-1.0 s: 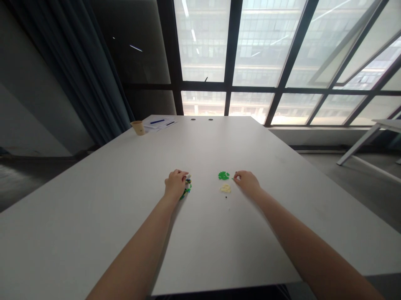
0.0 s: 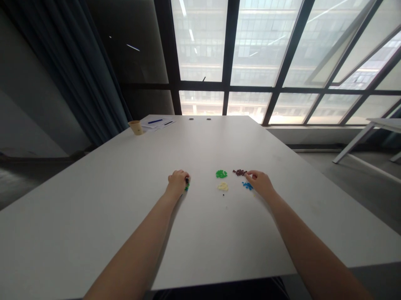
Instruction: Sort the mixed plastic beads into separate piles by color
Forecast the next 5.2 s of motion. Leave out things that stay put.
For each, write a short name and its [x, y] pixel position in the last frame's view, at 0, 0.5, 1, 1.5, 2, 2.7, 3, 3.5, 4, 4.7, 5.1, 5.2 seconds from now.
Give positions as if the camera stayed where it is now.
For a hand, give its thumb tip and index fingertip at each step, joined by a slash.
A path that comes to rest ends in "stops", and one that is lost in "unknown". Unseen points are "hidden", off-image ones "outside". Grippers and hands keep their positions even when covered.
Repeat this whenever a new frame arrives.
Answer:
pale yellow bead: hidden hidden [220, 188] [223, 190] [222, 192] [225, 192] [256, 191] [255, 195] stops
left hand: [185, 177]/[190, 179] [200, 179]/[202, 176] [218, 189]/[214, 181] [221, 193]/[218, 181] [221, 195]/[219, 180] [223, 198]/[220, 181] [216, 190]/[213, 179] [213, 185]/[209, 177] [182, 173]/[184, 172] [188, 180]/[190, 183] [196, 180]/[197, 181] [208, 182]/[207, 183]
right hand: [246, 175]/[245, 177] [245, 176]/[244, 179] [232, 185]/[228, 185] [227, 193]/[223, 191] [225, 195]/[222, 192] [228, 192]/[225, 193] [255, 190]/[254, 192] [257, 194]/[256, 195] [255, 189]/[256, 193] [254, 186]/[254, 190] [252, 182]/[252, 187] [250, 181]/[249, 185]

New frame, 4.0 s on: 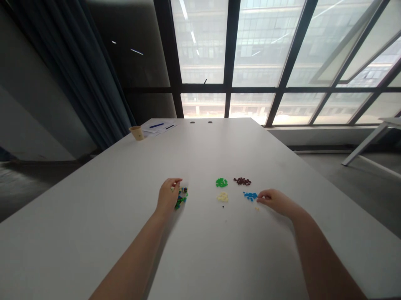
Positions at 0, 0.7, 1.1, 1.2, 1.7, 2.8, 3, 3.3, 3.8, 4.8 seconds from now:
pale yellow bead: hidden hidden hidden hidden [224, 206] [224, 207] [242, 195] [263, 205] [260, 208] [260, 208]
left hand: [180, 183]/[183, 181] [187, 190]/[189, 191] [195, 189]/[196, 190] [206, 193]/[206, 194] [223, 207]/[227, 207] [225, 208]/[228, 209] [218, 197]/[219, 196] [195, 192]/[196, 190] [188, 190]/[191, 190] [185, 194]/[189, 194]
right hand: [257, 200]/[258, 204] [256, 196]/[256, 201] [254, 193]/[254, 197] [251, 192]/[251, 196] [229, 211]/[224, 207] [228, 209]/[223, 207] [245, 197]/[243, 196] [264, 204]/[264, 204] [262, 208]/[261, 209] [264, 201]/[262, 201]

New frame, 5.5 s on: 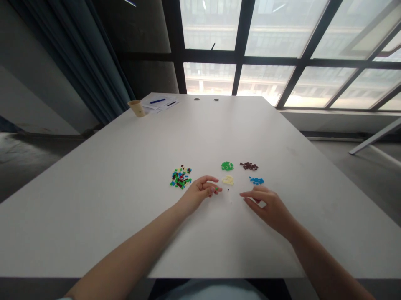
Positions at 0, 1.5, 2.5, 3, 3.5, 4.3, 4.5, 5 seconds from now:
green bead: [220, 190] [236, 168] [234, 168] hidden hidden hidden hidden hidden
green bead: hidden hidden hidden [214, 184] [218, 186] [219, 185] [223, 173] [223, 167]
left hand: [217, 188]/[217, 183] [184, 171]/[190, 170] [192, 171]/[196, 172] [214, 184]/[212, 180] [217, 189]/[216, 183] [217, 187]/[216, 182] [212, 181]/[212, 178] [207, 176]/[207, 175]
right hand: [246, 199]/[240, 197] [238, 166]/[237, 168] [242, 170]/[239, 172] [226, 185]/[222, 186] [225, 189]/[219, 188] [222, 186]/[219, 187] [225, 172]/[222, 173] [224, 166]/[222, 167]

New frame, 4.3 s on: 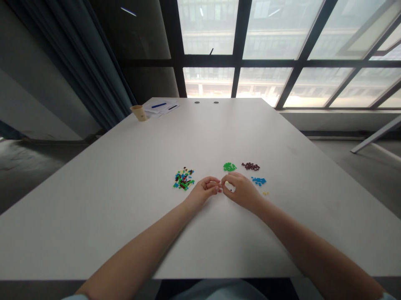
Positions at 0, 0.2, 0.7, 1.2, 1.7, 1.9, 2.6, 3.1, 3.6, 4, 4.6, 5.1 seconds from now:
green bead: [222, 185] [225, 173] [225, 168] hidden hidden hidden hidden hidden hidden hidden hidden hidden
blue bead: hidden hidden hidden hidden hidden hidden [227, 195] [229, 196] [267, 184] [264, 186] stops
left hand: [220, 188]/[219, 183] [215, 181]/[215, 179] [210, 177]/[209, 176] [187, 171]/[190, 170] [191, 174]/[194, 176] [202, 175]/[205, 175] [224, 196]/[221, 192] [226, 198]/[221, 193] [214, 183]/[209, 178] [197, 170]/[193, 167] [194, 183]/[194, 182] [193, 182]/[195, 182]
right hand: [225, 186]/[222, 187] [227, 173]/[224, 174] [226, 167]/[224, 168] [243, 171]/[240, 172] [253, 175]/[250, 177] [254, 175]/[252, 177] [233, 199]/[231, 196] [233, 199]/[230, 198] [267, 183]/[269, 185] [265, 185]/[267, 186] [263, 180]/[267, 183] [263, 179]/[266, 183]

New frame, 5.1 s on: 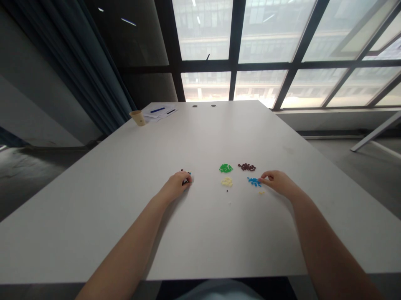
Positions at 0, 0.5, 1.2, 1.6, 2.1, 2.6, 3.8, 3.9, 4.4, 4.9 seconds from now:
green bead: hidden [214, 189] [223, 199] [223, 197] [222, 195] [233, 172] hidden hidden hidden hidden
left hand: [190, 183]/[192, 183] [214, 190]/[210, 188] [223, 201]/[221, 199] [222, 200]/[220, 200] [220, 196]/[219, 195] [192, 173]/[190, 170] [196, 179]/[198, 180] [203, 181]/[204, 182] [217, 189]/[216, 190] [220, 191]/[218, 192]
right hand: [259, 179]/[262, 183] [238, 185]/[237, 185] [228, 200]/[225, 201] [228, 200]/[226, 199] [228, 195]/[225, 195] [236, 172]/[235, 172] [232, 190]/[232, 192] [228, 194]/[227, 197] [223, 195]/[223, 196] [224, 194]/[222, 195]

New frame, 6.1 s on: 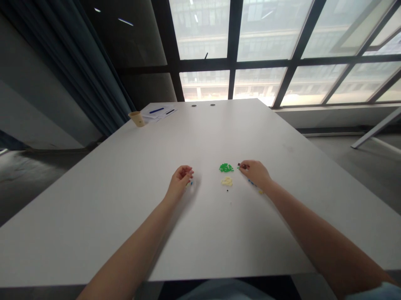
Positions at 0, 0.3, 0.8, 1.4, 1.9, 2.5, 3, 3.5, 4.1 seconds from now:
blue bead: hidden hidden hidden hidden hidden [221, 193] [222, 194] [261, 166] [260, 176]
left hand: [194, 172]/[192, 170] [194, 172]/[191, 169] [185, 168]/[184, 166] [192, 182]/[192, 183] [208, 191]/[211, 192] [218, 193]/[217, 191] [220, 195]/[218, 193] [214, 187]/[213, 185] [217, 193]/[219, 189]
right hand: [241, 168]/[240, 169] [236, 167]/[236, 166] [237, 168]/[234, 166] [241, 179]/[237, 179] [228, 198]/[224, 200] [226, 197]/[222, 194] [226, 196]/[223, 197] [263, 168]/[262, 168] [261, 175]/[260, 176]

